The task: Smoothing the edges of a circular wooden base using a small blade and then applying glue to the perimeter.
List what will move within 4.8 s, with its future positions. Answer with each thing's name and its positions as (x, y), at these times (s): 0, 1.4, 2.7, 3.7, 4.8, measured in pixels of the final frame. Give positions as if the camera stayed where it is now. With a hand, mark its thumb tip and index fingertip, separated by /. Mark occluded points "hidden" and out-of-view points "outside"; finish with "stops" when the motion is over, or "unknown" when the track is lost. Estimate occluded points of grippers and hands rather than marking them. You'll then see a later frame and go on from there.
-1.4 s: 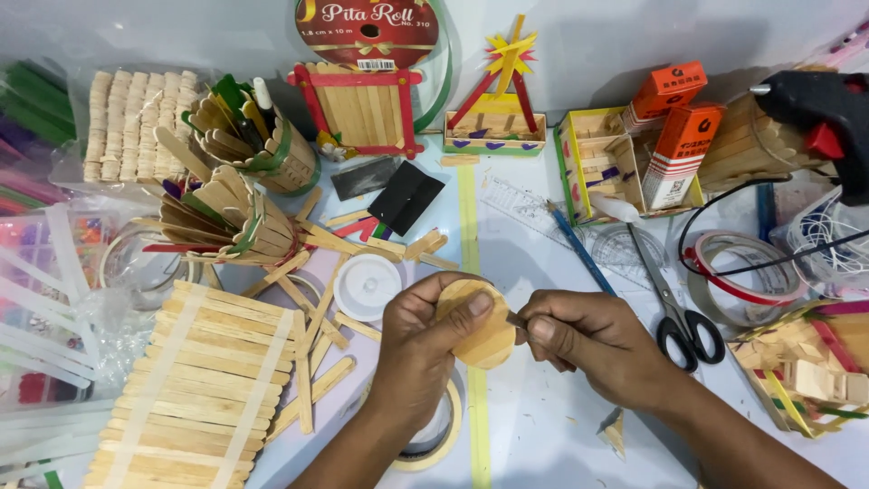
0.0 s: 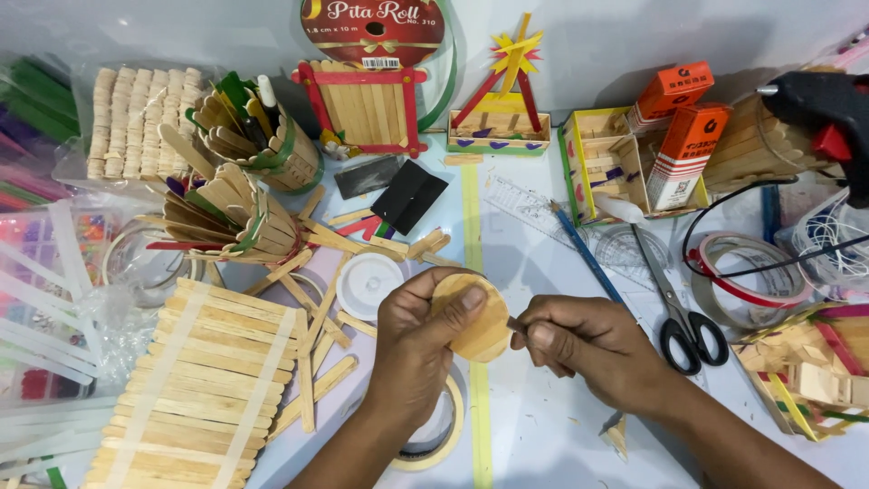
round wooden disc: (471, 316) (474, 315) (520, 341) (511, 333) (506, 332)
metal and yellow craft knife: (543, 337) (564, 355) (597, 329) (589, 332) (588, 336)
left hand: (480, 291)/(483, 287) (485, 289)/(484, 290) (495, 307)/(507, 281) (510, 314)/(506, 295) (509, 313)/(500, 289)
right hand: (534, 327)/(524, 355) (540, 318)/(524, 330) (552, 320)/(554, 323) (546, 316)/(547, 320) (544, 319)/(547, 324)

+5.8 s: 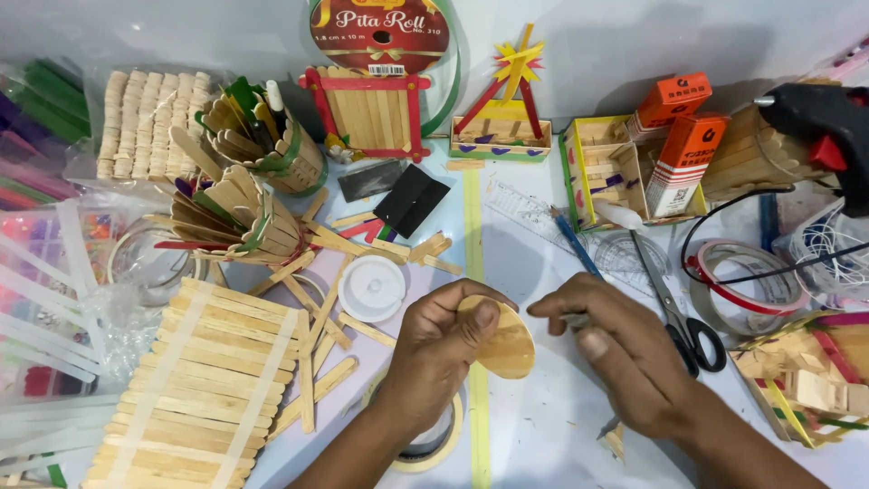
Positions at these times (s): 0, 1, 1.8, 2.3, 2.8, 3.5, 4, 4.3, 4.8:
round wooden disc: (497, 337) (514, 367) (507, 324) (512, 323) (527, 310) (518, 292) (506, 273) (514, 278) (499, 273)
metal and yellow craft knife: (584, 321) (593, 321) (597, 314) (596, 323) (613, 330) (619, 341) (619, 304) (604, 313) (597, 319)
left hand: (492, 309)/(506, 313) (518, 341)/(527, 348) (502, 301)/(518, 288) (510, 312)/(515, 309) (512, 313)/(510, 302) (491, 302)/(487, 290) (484, 291)/(483, 289) (494, 297)/(490, 293) (480, 287)/(477, 286)
right hand: (592, 334)/(533, 313) (566, 326)/(530, 310) (543, 318)/(544, 326) (542, 330)/(547, 327) (560, 328)/(558, 309) (561, 332)/(545, 317) (552, 302)/(545, 299) (541, 314)/(542, 309) (533, 314)/(554, 313)

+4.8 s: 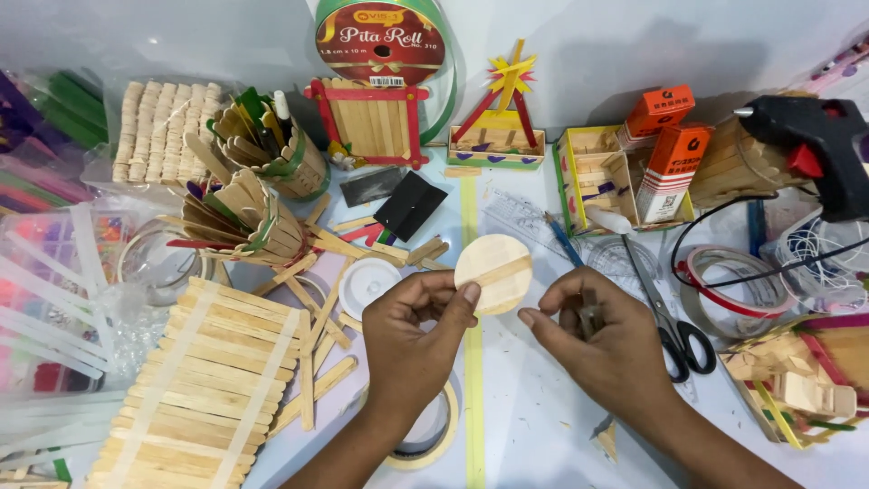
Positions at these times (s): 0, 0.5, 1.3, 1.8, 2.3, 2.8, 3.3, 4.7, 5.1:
round wooden disc: (493, 274) (503, 283) (515, 275) (512, 277) (365, 220) (360, 227) (378, 233) (530, 319) (526, 319)
metal and yellow craft knife: (588, 319) (567, 357) (597, 323) (587, 328) (559, 317) hidden hidden (585, 323) (585, 323)
small wooden stick offcut: (440, 268) (440, 268) (440, 268) (440, 268) (440, 268) (440, 268) (438, 275) (536, 291) (531, 293)
left hand: (474, 287)/(472, 287) (484, 295)/(483, 294) (498, 310)/(492, 280) (501, 301)/(504, 280) (338, 234)/(359, 252) (331, 235)/(347, 239) (351, 237)/(360, 232) (523, 312)/(526, 300) (517, 310)/(525, 294)
right hand: (527, 315)/(547, 314) (517, 324)/(512, 317) (542, 300)/(545, 308) (537, 302)/(541, 313) (550, 330)/(545, 291) (479, 293)/(482, 279) (452, 280)/(454, 281) (545, 296)/(554, 291) (544, 301)/(547, 291)

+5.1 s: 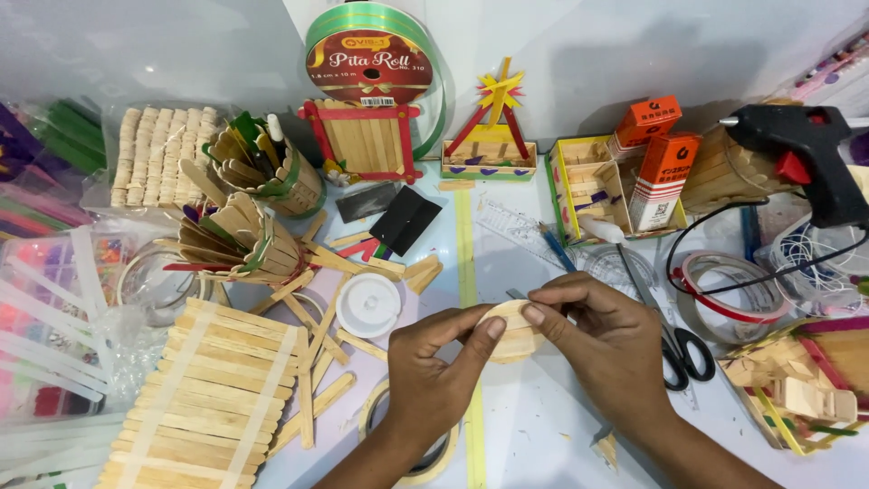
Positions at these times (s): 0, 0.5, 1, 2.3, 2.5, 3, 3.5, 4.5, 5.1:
round wooden disc: (509, 331) (508, 332) (503, 337) (511, 347) (514, 345) (511, 340) (514, 348) stops
small wooden stick offcut: (511, 306) (506, 306) (505, 312) (509, 318) (508, 315) (508, 311) (508, 327) stops
left hand: (498, 323)/(507, 306) (493, 319)/(503, 305) (497, 323)/(501, 311) (489, 317)/(497, 309) (491, 317)/(496, 308) (489, 318)/(495, 306) (503, 335)/(503, 321) (506, 334)/(510, 322) (513, 337)/(509, 316)

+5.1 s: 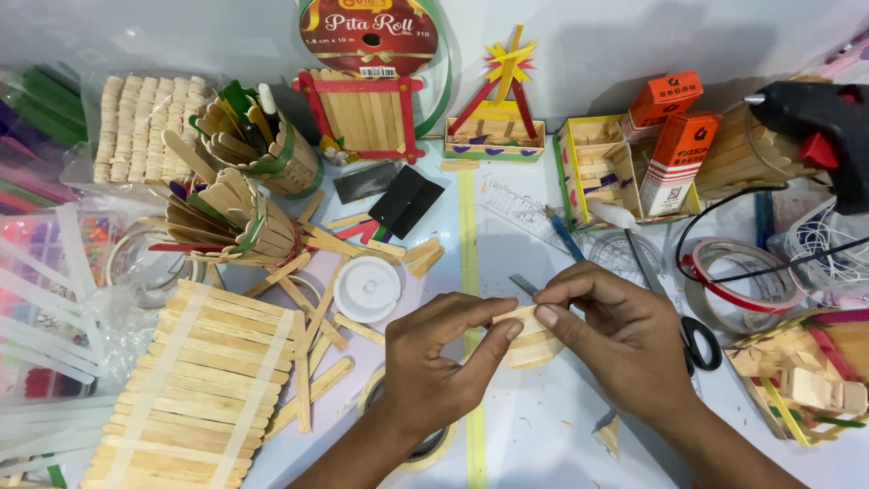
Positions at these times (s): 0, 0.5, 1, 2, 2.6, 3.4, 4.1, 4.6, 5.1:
round wooden disc: (525, 337) (523, 337) (521, 338) (516, 329) (519, 335) (523, 364) (507, 327) (502, 317) (493, 305)
small white glue bottle: (612, 213) (612, 213) (612, 213) (612, 213) (612, 213) (612, 213) (612, 215) (649, 204) (584, 258)
small wooden stick offcut: (517, 312) (516, 314) (514, 315) (526, 337) (522, 335) hidden hidden hidden hidden
left hand: (519, 325)/(515, 303) (515, 324)/(517, 307) (514, 323)/(516, 308) (509, 339)/(501, 340) (515, 336)/(502, 339) (507, 347)/(507, 349) (471, 303)/(474, 311) (466, 298)/(472, 310) (456, 292)/(464, 309)
right hand: (542, 312)/(537, 302) (538, 311)/(533, 307) (536, 312)/(533, 308) (539, 340)/(539, 323) (527, 339)/(522, 327) (529, 336)/(521, 343) (610, 235)/(621, 204) (645, 214)/(680, 196) (591, 270)/(566, 239)

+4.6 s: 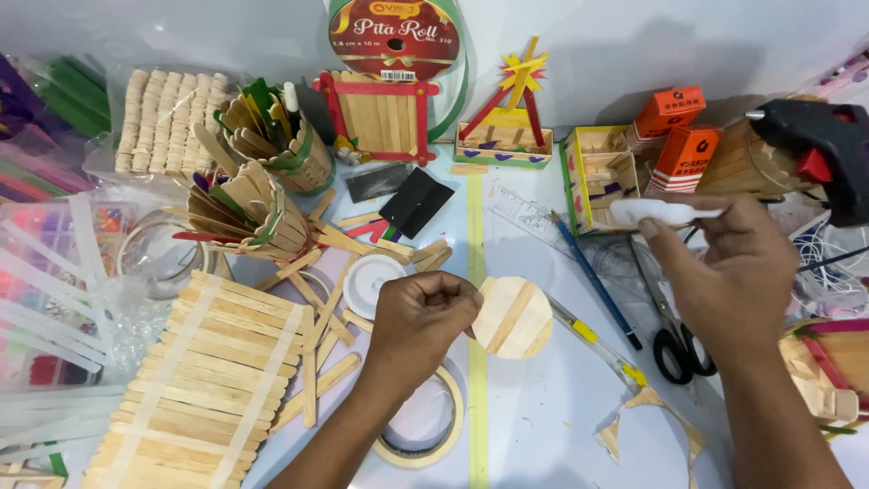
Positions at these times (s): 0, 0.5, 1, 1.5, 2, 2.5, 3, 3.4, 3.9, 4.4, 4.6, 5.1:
small white glue bottle: (654, 212) (592, 262) (565, 301) (559, 305) (561, 308) (556, 314) (547, 324) (547, 326) (554, 318) (554, 319) (557, 318) (581, 294)
right hand: (650, 221)/(684, 205) (598, 273)/(573, 243) (549, 315)/(544, 286) (542, 318)/(539, 287) (542, 321)/(541, 293) (539, 329)/(537, 300) (530, 337)/(525, 308) (530, 337)/(522, 310) (537, 331)/(532, 304) (537, 333)/(533, 306) (540, 330)/(536, 305) (565, 304)/(566, 279)

